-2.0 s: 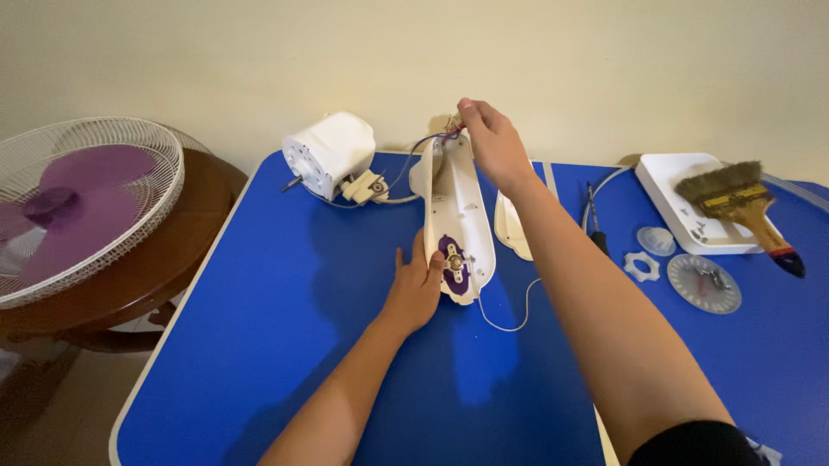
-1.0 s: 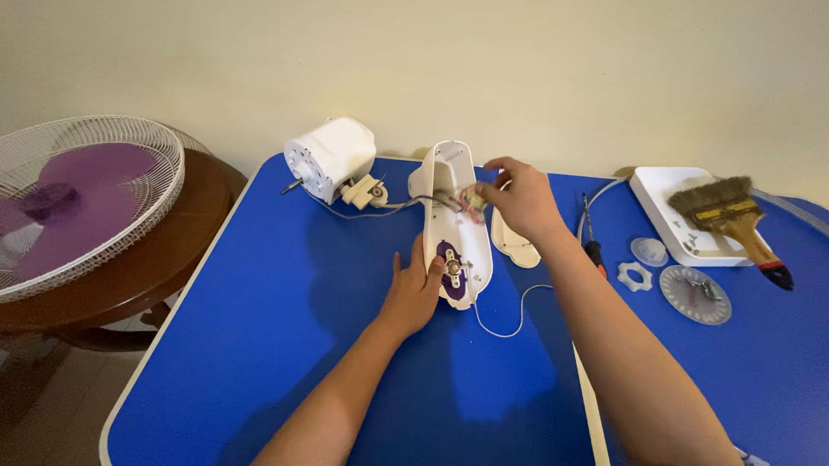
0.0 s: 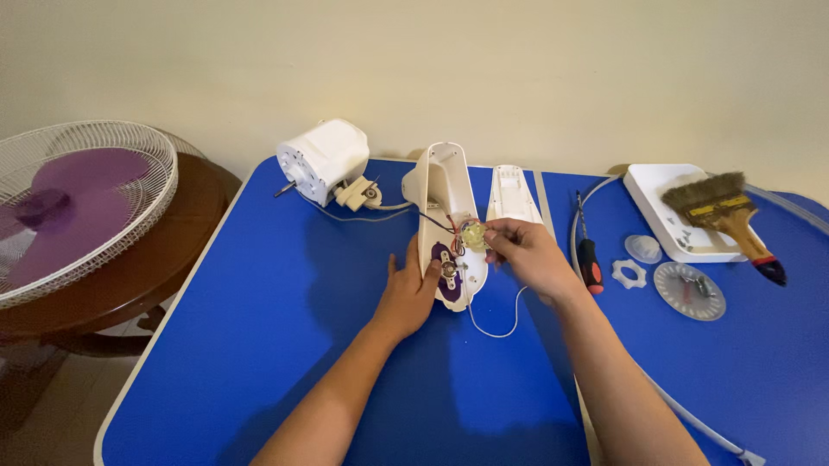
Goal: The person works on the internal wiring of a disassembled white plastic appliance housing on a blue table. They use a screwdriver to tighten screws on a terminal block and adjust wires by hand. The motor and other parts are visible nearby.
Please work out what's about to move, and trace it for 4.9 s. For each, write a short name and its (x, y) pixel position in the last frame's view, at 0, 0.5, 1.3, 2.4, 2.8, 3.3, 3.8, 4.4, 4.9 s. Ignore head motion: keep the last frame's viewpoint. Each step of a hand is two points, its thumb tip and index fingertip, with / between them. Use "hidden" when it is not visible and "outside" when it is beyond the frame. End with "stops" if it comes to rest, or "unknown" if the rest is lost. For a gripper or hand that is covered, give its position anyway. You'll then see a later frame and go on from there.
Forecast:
round wired switch terminal block: (474, 236) (460, 253) (448, 260) (472, 244) (449, 265) stops
right hand: (488, 236)/(481, 234) (476, 260)/(473, 237) (457, 252)/(451, 245) (475, 229)/(470, 231) (454, 255)/(452, 241) (457, 258)/(452, 246) (462, 263)/(453, 250) stops

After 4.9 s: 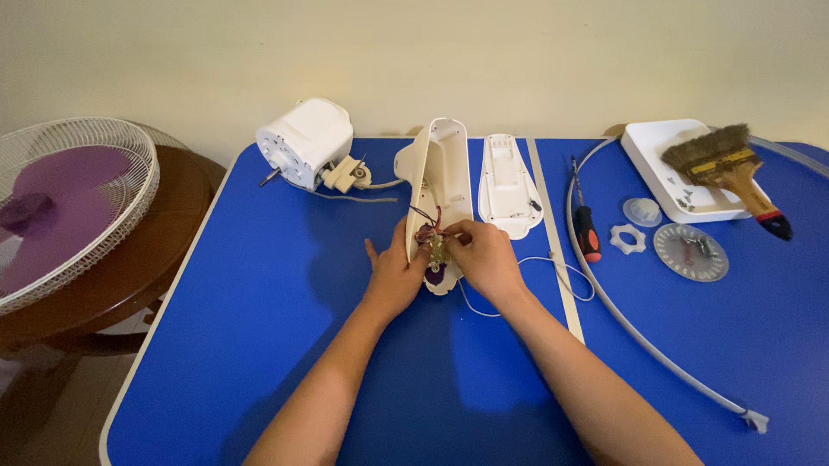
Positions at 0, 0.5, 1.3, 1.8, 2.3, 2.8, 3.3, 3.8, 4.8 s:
left hand: (427, 248)/(411, 211) (426, 241)/(414, 217) (426, 241)/(415, 220) (425, 241)/(418, 219) (435, 246)/(421, 219) (437, 246)/(421, 220) stops
right hand: (451, 241)/(449, 233) (452, 243)/(449, 235) (443, 245)/(448, 239) (443, 244)/(448, 235) (444, 243)/(450, 236) (442, 243)/(448, 226) (441, 244)/(444, 231) (442, 243)/(445, 231) (540, 205)/(539, 199)

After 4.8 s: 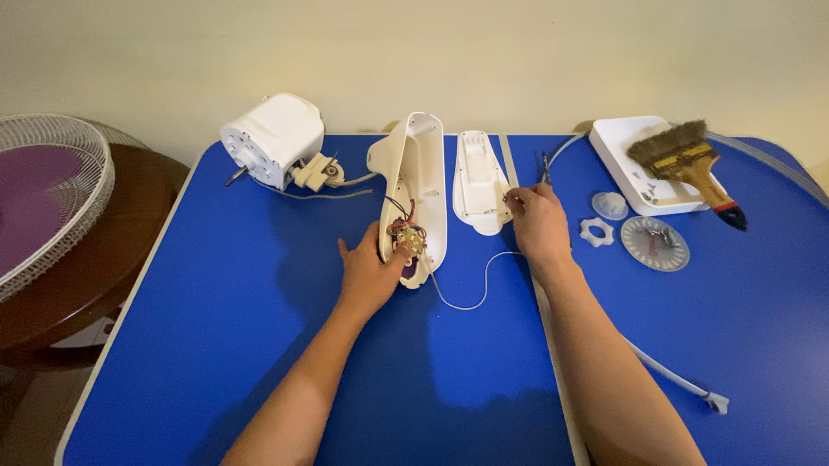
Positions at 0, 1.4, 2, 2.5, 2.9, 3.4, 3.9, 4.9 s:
right hand: (513, 202)/(511, 196) (487, 214)/(491, 211) (486, 215)/(486, 215) (488, 217)/(479, 213) (483, 216)/(481, 207) (501, 218)/(490, 207) (491, 216)/(490, 214) (488, 216)/(487, 213)

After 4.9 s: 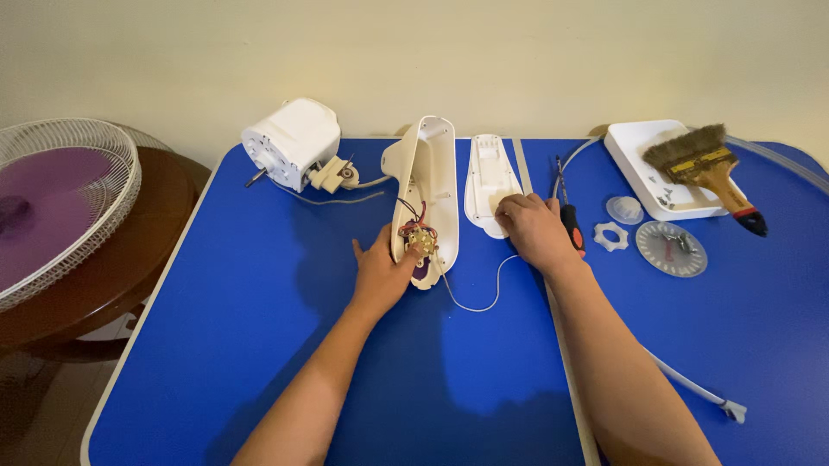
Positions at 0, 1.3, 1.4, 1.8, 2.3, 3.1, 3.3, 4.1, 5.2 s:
right hand: (500, 219)/(499, 217) (506, 220)/(506, 218) (505, 221)/(506, 220) (499, 208)/(501, 209) (455, 229)/(458, 221) (431, 263)/(423, 253) (432, 264)/(423, 255) (427, 263)/(420, 255) (442, 265)/(418, 250)

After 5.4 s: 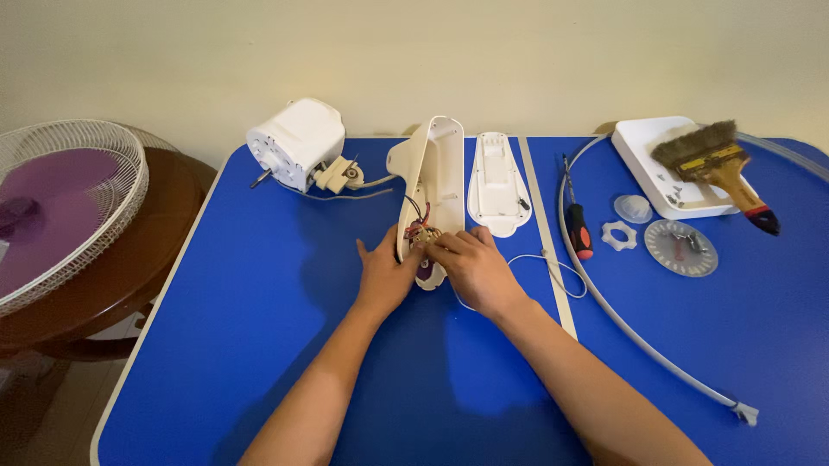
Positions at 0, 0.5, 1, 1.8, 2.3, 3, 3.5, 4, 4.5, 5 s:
black and red screwdriver: (574, 211) (574, 211) (574, 211) (574, 211) (574, 211) (574, 211) (577, 213) (592, 191) (499, 254) (483, 263)
right hand: (447, 264)/(425, 247) (434, 260)/(425, 250) (434, 263)/(427, 254) (435, 263)/(426, 251) (441, 268)/(424, 258) (551, 207)/(565, 195) (569, 230)/(583, 239) (635, 196)/(644, 185) (568, 233)/(571, 218) (549, 244)/(555, 230)

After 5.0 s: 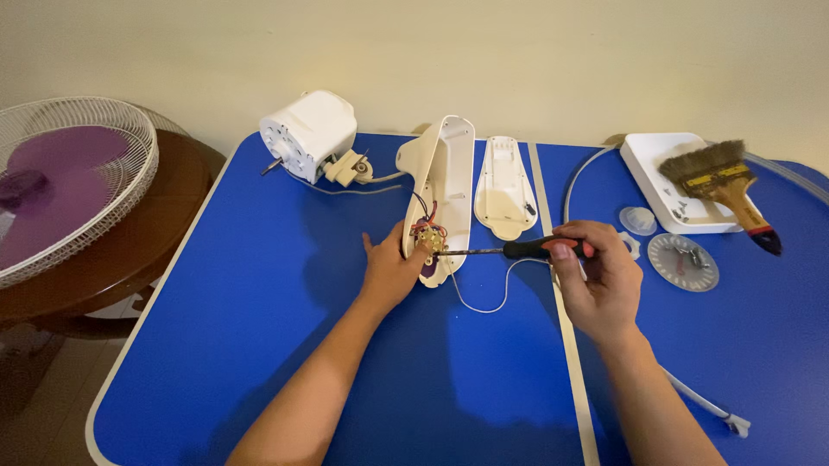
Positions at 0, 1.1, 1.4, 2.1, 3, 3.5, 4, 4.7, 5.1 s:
black and red screwdriver: (516, 250) (509, 256) (507, 257) (513, 260) (504, 259) (494, 258) stops
right hand: (557, 247)/(564, 233) (540, 264)/(555, 244) (539, 259)/(552, 248) (540, 264)/(552, 252) (524, 267)/(539, 248) (525, 263)/(536, 247) (528, 263)/(541, 248) (525, 267)/(538, 249) (523, 269)/(537, 250)

